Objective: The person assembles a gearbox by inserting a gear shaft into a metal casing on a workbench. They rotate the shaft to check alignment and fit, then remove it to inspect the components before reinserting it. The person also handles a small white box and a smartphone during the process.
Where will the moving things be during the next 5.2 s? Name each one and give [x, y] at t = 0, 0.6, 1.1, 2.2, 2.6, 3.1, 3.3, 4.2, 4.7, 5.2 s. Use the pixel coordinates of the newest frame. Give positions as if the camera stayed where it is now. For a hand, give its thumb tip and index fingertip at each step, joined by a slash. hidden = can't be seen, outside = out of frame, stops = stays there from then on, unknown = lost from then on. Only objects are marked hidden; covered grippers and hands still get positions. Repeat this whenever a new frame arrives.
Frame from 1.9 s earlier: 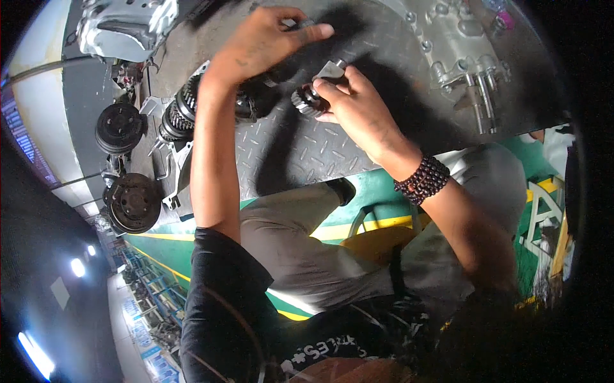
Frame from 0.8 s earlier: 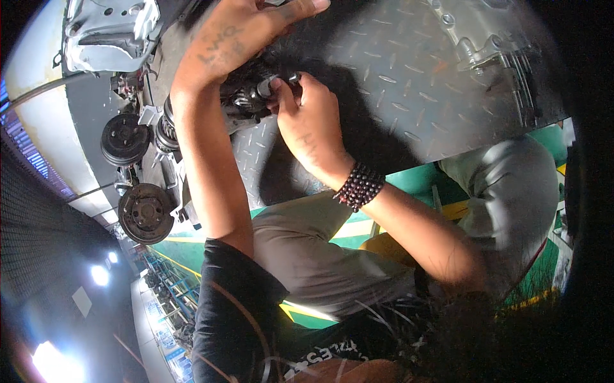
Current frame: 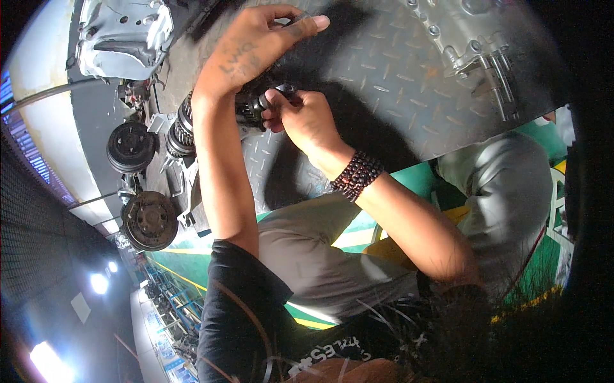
half gearbox casing with gear shafts: [186, 124] [188, 121] [187, 123] [190, 124] [191, 124] [191, 122] [192, 121] [211, 111] [212, 114] [211, 119]
small gear on a short shaft: [269, 99] [261, 99] [265, 98] [271, 100] [266, 112] [264, 111] [269, 99] [275, 94] stops
left hand: [328, 26]/[308, 35] [343, 14]/[325, 24] [333, 26]/[310, 37] [334, 31]/[310, 32] [336, 34]/[314, 36] [331, 33]/[309, 28] [331, 30]/[310, 27] [227, 57]/[235, 43] [189, 91]/[205, 84] [195, 88]/[204, 84]
right hand: [266, 93]/[266, 106] [260, 89]/[276, 107] [257, 107]/[271, 105] [260, 101]/[272, 110] [269, 105]/[276, 121] [259, 110]/[267, 126] [258, 109]/[270, 124] [256, 105]/[258, 117] [258, 111]/[262, 116] [263, 107]/[268, 118]

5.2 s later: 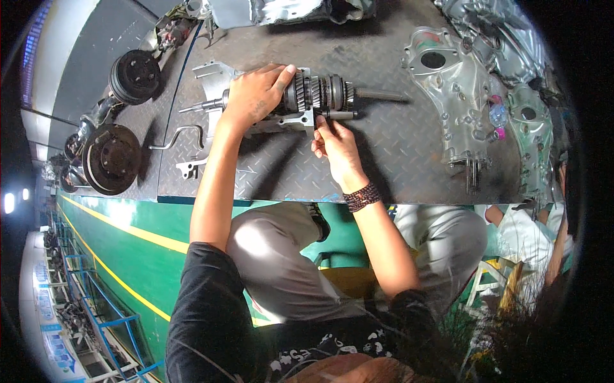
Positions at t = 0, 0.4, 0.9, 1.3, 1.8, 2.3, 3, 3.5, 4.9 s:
left hand: [293, 70]/[286, 71] [295, 70]/[288, 71] [296, 72]/[291, 69] [298, 71]/[293, 69] [300, 70]/[293, 69] [300, 67]/[289, 76] [283, 77]/[278, 71] [286, 84]/[283, 70] [222, 139]/[209, 147]
right hand: [318, 118]/[314, 128] [322, 122]/[318, 125] [325, 121]/[323, 119] [329, 119]/[327, 117] [329, 116]/[325, 118] [349, 126]/[345, 121] [303, 83]/[318, 81] [322, 105]/[324, 76] [346, 116]/[351, 94]

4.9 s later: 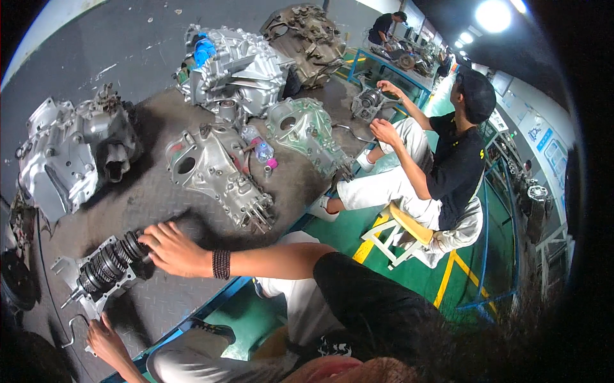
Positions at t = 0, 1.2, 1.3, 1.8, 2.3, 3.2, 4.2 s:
left hand: [100, 317]/[97, 327] [102, 337]/[102, 343] [103, 334]/[102, 342] [102, 331]/[101, 336] [101, 332]/[101, 336] [103, 330]/[102, 334] [102, 328]/[96, 333]
right hand: [152, 255]/[145, 239] [159, 269]/[169, 266] [158, 262]/[168, 259] [168, 227]/[174, 228] [173, 221]/[176, 218] [178, 198]/[181, 180] [160, 254]/[153, 242]

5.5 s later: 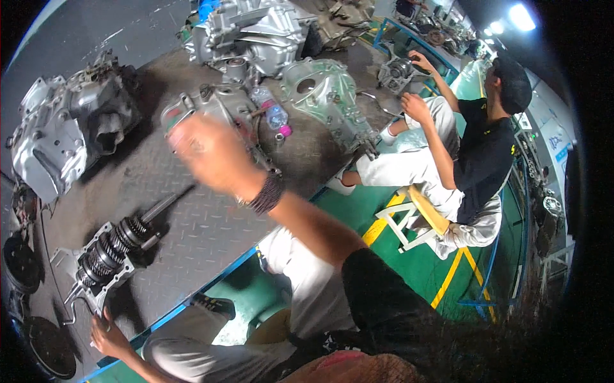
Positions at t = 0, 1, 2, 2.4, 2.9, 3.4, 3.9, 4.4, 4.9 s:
plastic water bottle with pink cap: [272, 112] [262, 107] [301, 131] stops
right hand: [180, 141]/[182, 136] [273, 111]/[269, 106] [314, 149]/[311, 125] [226, 263]/[217, 260] [239, 307]/[239, 301] [246, 314]/[240, 304] stops

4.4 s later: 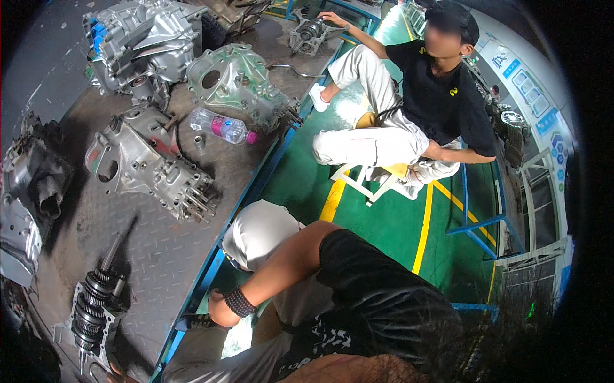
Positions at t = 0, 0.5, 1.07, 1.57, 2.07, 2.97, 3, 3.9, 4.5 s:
small gear on a short shaft: [118, 288] [118, 288] [118, 288] [118, 288] [118, 288] [118, 288] [118, 288] [120, 285] [131, 281]
left hand: [109, 364]/[100, 371] [113, 369]/[105, 377] [116, 368]/[110, 376] [116, 368]/[110, 375] [116, 367]/[111, 374] [116, 357]/[114, 368] [116, 356]/[114, 368] [123, 372]/[118, 379] [126, 368]/[127, 382]
right hand: [231, 318]/[229, 312] [235, 317]/[229, 312] [241, 318]/[229, 309] [241, 316]/[225, 310] [245, 315]/[229, 309] [143, 264]/[140, 256] [139, 265]/[134, 256] [120, 283]/[121, 278] [131, 281]/[129, 277]

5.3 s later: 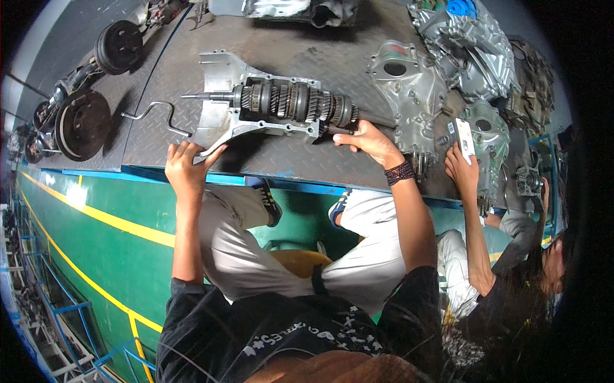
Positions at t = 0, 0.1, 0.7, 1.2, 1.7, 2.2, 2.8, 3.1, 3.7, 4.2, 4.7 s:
half gearbox casing with gear shafts: [278, 103] [282, 104] [292, 100] [292, 100] [286, 103] [283, 104] [283, 103] [286, 102] [276, 103] [288, 97] [281, 102]
left hand: [217, 147]/[199, 153] [216, 148]/[198, 154] [186, 140]/[186, 142] [274, 99]/[275, 70] [285, 113]/[290, 82] [288, 115]/[290, 84] [282, 115]/[285, 78] [281, 116]/[285, 84] [270, 109]/[270, 76] [257, 103]/[260, 75] [240, 136]/[241, 86]
right hand: [335, 139]/[334, 130] [339, 146]/[341, 127] [372, 101]/[364, 111] [344, 109]/[345, 90] [340, 125]/[341, 90] [337, 127]/[337, 89] [337, 130]/[339, 88] [332, 127]/[335, 92] [321, 124]/[326, 82] [315, 118]/[328, 81] [335, 137]/[347, 98]

